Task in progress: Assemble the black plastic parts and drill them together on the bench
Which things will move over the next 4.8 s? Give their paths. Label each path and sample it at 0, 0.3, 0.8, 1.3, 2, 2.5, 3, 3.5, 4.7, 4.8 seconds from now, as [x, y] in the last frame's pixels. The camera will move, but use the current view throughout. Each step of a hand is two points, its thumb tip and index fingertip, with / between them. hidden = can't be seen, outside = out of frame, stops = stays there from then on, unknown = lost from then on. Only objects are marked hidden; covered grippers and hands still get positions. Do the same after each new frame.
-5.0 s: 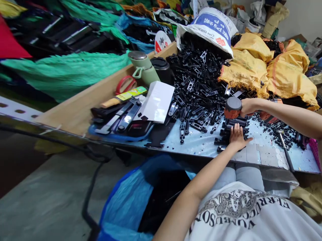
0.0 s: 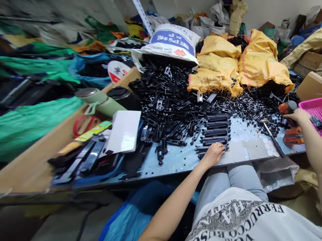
bunch of assembled black plastic brackets: [215, 134] [215, 134] [215, 139] [219, 150] [163, 240] hidden hidden hidden hidden hidden
short black plastic link: hidden hidden hidden hidden hidden hidden [185, 156] [215, 149] [209, 149] [211, 151]
left hand: [225, 151]/[227, 151] [226, 153]/[227, 148] [210, 155]/[214, 158] [211, 157]/[213, 155] [149, 240]/outside [158, 156]/[158, 157] [187, 157]/[186, 153] [215, 151]/[215, 146] [208, 153]/[208, 148] [209, 155]/[209, 149]

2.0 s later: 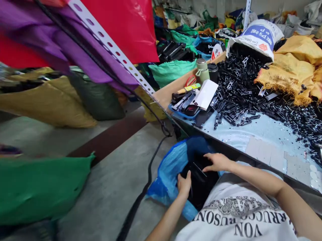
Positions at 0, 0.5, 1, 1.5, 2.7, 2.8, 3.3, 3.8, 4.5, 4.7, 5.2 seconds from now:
short black plastic link: hidden hidden [235, 130] [261, 139] [253, 136] [253, 139] [250, 140] [256, 135] [272, 135] [270, 134] [260, 136]
flat black plastic plate: hidden hidden hidden hidden hidden hidden hidden [272, 132] [277, 139] [276, 138] [269, 147]
left hand: [191, 169]/[185, 169] [216, 120]/[214, 120] [236, 131]/[236, 129] [260, 141]/[259, 137] [251, 139]/[252, 135] [250, 141]/[252, 137] [248, 143]/[251, 139] [256, 137]/[258, 132] [270, 138]/[274, 131] [268, 136]/[271, 130] [263, 146]/[273, 146]
right hand: [204, 171]/[204, 158] [244, 127]/[244, 128] [238, 130]/[238, 129] [263, 143]/[265, 139] unknown

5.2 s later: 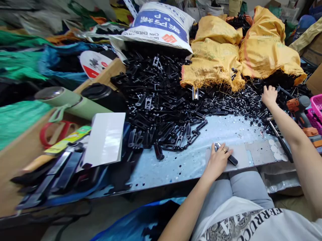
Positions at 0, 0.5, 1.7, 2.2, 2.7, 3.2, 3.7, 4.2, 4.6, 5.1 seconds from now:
short black plastic link: [217, 148] hidden hidden [221, 163] [221, 163] [221, 163] [221, 163] [221, 163] [221, 163] [224, 165]
flat black plastic plate: [229, 157] [228, 154] [218, 159] [228, 152] stops
long black plastic arm: hidden [259, 120] [243, 156] [245, 154] [250, 153] stops
left hand: [224, 158]/[233, 151] [225, 146]/[222, 136] [238, 162]/[234, 153] [237, 114]/[234, 108] [238, 99]/[235, 93] [212, 144]/[213, 144] [216, 153]/[217, 151] [215, 157]/[218, 151] [217, 154]/[219, 147] [227, 159]/[230, 151]
right hand: [262, 94]/[264, 90] [260, 125]/[257, 119] [245, 158]/[246, 155] [248, 156]/[248, 150] [250, 111]/[249, 109] [255, 110]/[255, 110] [251, 118]/[250, 115] [239, 114]/[238, 115] [241, 139]/[241, 138] [244, 155]/[239, 151]

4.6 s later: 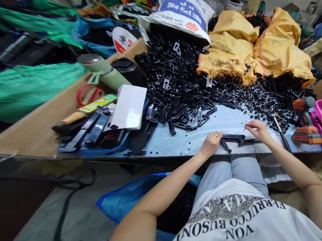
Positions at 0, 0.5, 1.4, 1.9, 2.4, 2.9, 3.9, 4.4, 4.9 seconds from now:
flat black plastic plate: [233, 137] [233, 137] [240, 162] [226, 117] stops
long black plastic arm: [250, 142] [251, 140] [254, 165] hidden hidden hidden hidden hidden hidden
flat black plastic plate: hidden hidden hidden hidden [234, 124] [238, 127] [235, 127] [236, 134] [232, 137]
short black plastic link: hidden hidden hidden hidden hidden [219, 121] [229, 122] [229, 144] [227, 150]
left hand: [222, 137]/[225, 132] [231, 142]/[234, 136] [232, 157]/[243, 158] [230, 115]/[226, 108] [188, 101]/[190, 99] [220, 123]/[222, 119] [229, 125]/[231, 118] [231, 135]/[238, 132] [229, 139]/[232, 136]
right hand: [247, 126]/[246, 126] [246, 141]/[242, 137] [255, 153]/[243, 150] [231, 89]/[225, 87] [230, 126]/[224, 124] [236, 128]/[235, 123] [234, 131]/[232, 120] [277, 94]/[275, 92] [278, 96]/[277, 95]

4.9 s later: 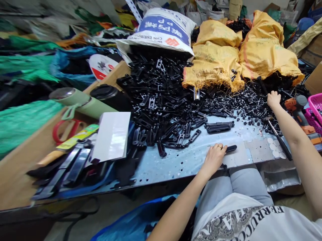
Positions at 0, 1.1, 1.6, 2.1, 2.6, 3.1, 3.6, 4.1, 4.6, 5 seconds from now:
flat black plastic plate: [227, 149] [225, 151] [225, 151] [225, 151] [225, 151] [225, 152] [222, 155] [232, 147] stops
long black plastic arm: hidden [245, 145] [245, 145] [245, 145] [245, 145] [250, 153] [244, 152] [249, 150] stops
left hand: [224, 152]/[227, 148] [213, 140]/[211, 131] unknown
right hand: [270, 97]/[270, 96] [251, 137]/[246, 128] unknown

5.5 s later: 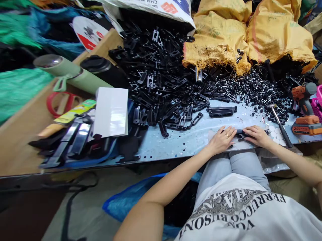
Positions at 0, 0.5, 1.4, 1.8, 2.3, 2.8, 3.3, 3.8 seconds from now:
flat black plastic plate: [231, 133] [240, 166] [221, 106] stops
long black plastic arm: [252, 135] [258, 166] hidden hidden hidden hidden hidden hidden
flat black plastic plate: hidden hidden hidden [223, 87] [249, 125] [254, 121] stops
short black plastic link: hidden hidden hidden hidden [206, 101] [231, 132] [233, 133] [227, 121]
left hand: [235, 142]/[237, 133] [232, 161]/[238, 166] [201, 100]/[200, 94] [178, 85]/[178, 80] [203, 100]/[209, 100] [228, 132]/[229, 125] [224, 133]/[224, 123] [231, 133]/[228, 124]
right hand: [246, 138]/[243, 131] [264, 157]/[260, 159] [196, 79]/[191, 80] [221, 72]/[212, 82] [239, 117]/[243, 113] [235, 124]/[234, 122] [238, 129]/[239, 125] outside

